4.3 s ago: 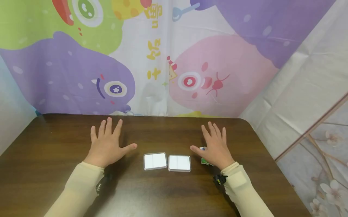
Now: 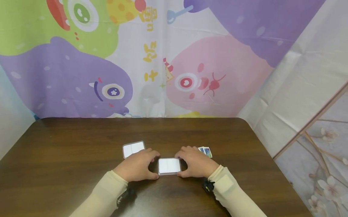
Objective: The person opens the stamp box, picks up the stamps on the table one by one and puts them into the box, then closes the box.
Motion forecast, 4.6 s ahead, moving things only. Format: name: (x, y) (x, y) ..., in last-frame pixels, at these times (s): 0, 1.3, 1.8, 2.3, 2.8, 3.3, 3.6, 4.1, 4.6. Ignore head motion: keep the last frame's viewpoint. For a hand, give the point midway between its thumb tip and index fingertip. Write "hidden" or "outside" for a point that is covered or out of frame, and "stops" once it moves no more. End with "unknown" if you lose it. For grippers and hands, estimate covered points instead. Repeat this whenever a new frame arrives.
clear plastic lid: (169, 165) (165, 166) (166, 165) (169, 159) (174, 154) (178, 143) (179, 139) stops
right hand: (175, 164) (170, 164) (171, 162) (175, 157) (179, 152) (182, 143) (183, 139) stops

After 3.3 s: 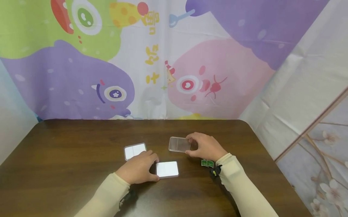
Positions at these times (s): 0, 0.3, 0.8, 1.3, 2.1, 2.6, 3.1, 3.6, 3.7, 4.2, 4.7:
white stamp box base: (167, 169) (167, 170) (167, 170) (167, 170) (167, 169) (168, 169) (168, 169) (168, 169) (168, 169) (175, 158) (179, 152)
right hand: (184, 145) (184, 141) (185, 138) (184, 140) (178, 146) (173, 164) (173, 166) (173, 166) (173, 166) (180, 157) (184, 151)

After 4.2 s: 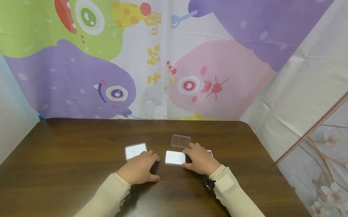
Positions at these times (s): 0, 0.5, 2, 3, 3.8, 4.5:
white stamp box base: (136, 151) (136, 151) (137, 151) (146, 160) (160, 171) (164, 172)
white stamp box base: (176, 159) (179, 152) stops
clear plastic lid: (136, 151) (136, 151) (137, 151) (146, 160) (160, 171) (164, 171)
left hand: (158, 168) (157, 168) (137, 148) (144, 161) (157, 170) (162, 170)
right hand: (180, 157) (184, 152) (184, 147) (185, 147) (171, 160) (168, 169)

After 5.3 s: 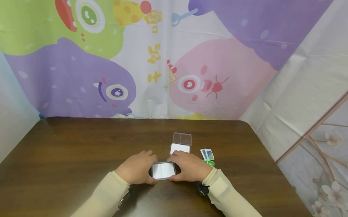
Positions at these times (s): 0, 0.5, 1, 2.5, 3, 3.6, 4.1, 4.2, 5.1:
clear plastic lid: (164, 170) (164, 170) (164, 170) (168, 165) (191, 136) (204, 137) stops
right hand: (167, 167) (167, 168) (167, 167) (172, 161) (193, 138) (205, 137) (206, 139) (206, 140) (194, 142)

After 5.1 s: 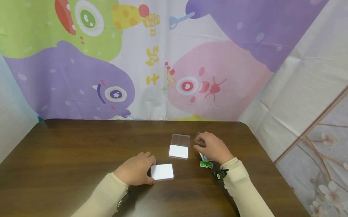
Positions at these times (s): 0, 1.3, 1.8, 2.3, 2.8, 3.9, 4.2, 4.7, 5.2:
green postage stamp: (203, 164) (203, 164) (203, 164) (203, 163) (203, 163) (199, 156) (196, 161) (195, 159) (194, 158)
right hand: (193, 143) (183, 151) (193, 151) (200, 161) (200, 161) (196, 155) (193, 158) (192, 156) (193, 154)

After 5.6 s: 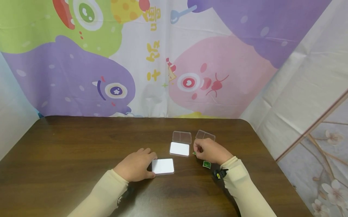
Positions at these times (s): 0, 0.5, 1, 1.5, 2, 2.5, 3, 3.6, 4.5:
green postage stamp: (195, 154) (193, 150) (174, 159) (170, 165) stops
right hand: (194, 150) (192, 147) (175, 155) (170, 161) (171, 162) (169, 161) (169, 162) (176, 157) (203, 161)

